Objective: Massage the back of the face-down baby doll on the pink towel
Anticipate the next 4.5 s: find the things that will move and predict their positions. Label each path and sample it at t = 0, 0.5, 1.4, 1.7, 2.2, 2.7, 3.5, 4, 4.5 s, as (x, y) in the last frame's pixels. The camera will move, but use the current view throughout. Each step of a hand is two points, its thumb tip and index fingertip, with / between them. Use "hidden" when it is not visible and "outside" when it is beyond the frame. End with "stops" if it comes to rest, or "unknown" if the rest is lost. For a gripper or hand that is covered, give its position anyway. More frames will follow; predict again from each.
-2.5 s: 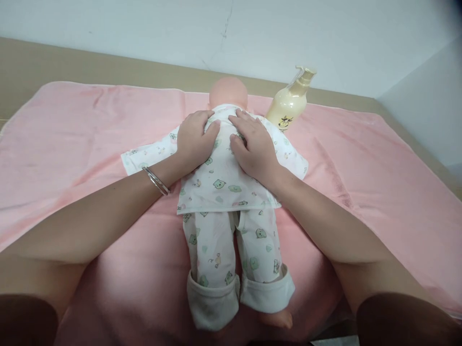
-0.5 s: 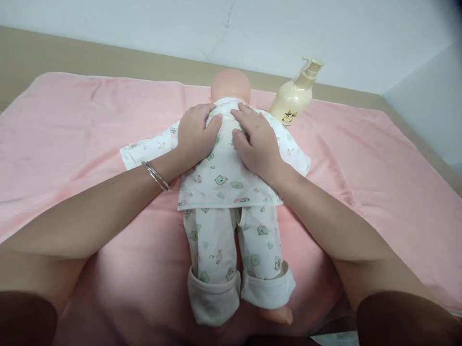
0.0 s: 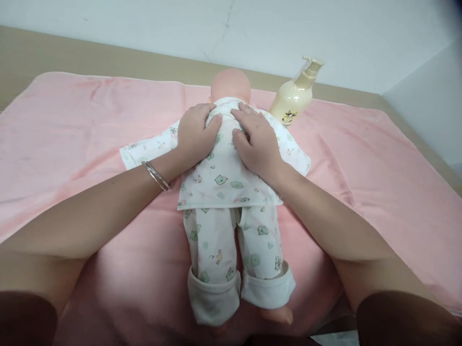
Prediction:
left hand: (220, 114)/(222, 113) (224, 112)/(222, 114) (225, 114)/(225, 113) (225, 114)/(226, 113) (225, 114)/(225, 116) (224, 114)/(224, 118) (220, 115)/(222, 123) stops

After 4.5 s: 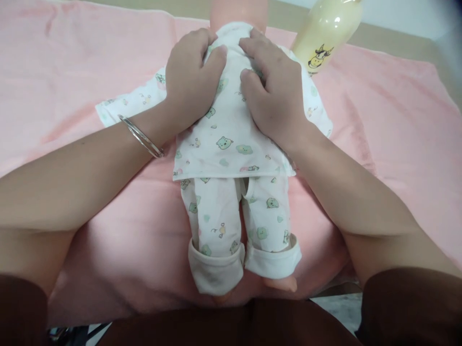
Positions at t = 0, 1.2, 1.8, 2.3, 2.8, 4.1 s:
left hand: (218, 53)/(220, 65) (215, 56)/(219, 64) (216, 55)/(219, 65) (217, 53)/(217, 66) (217, 56)/(209, 64) (219, 51)/(219, 65)

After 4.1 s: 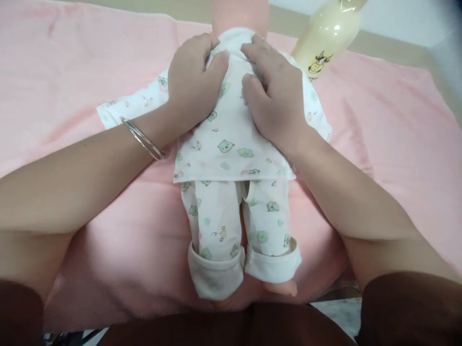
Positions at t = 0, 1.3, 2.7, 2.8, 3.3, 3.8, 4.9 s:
left hand: (221, 56)/(221, 69) (224, 57)/(225, 67) (218, 60)/(224, 55) stops

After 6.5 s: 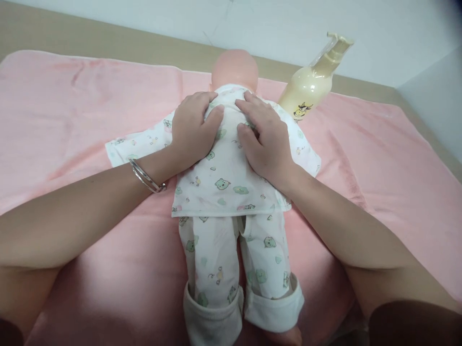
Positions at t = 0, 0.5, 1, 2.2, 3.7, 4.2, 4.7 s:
left hand: (222, 108)/(227, 103) (219, 107)/(224, 102) (220, 108)/(226, 102) (221, 110)/(229, 104) (217, 109)/(222, 115) (218, 109)/(220, 115) (218, 107)/(217, 113)

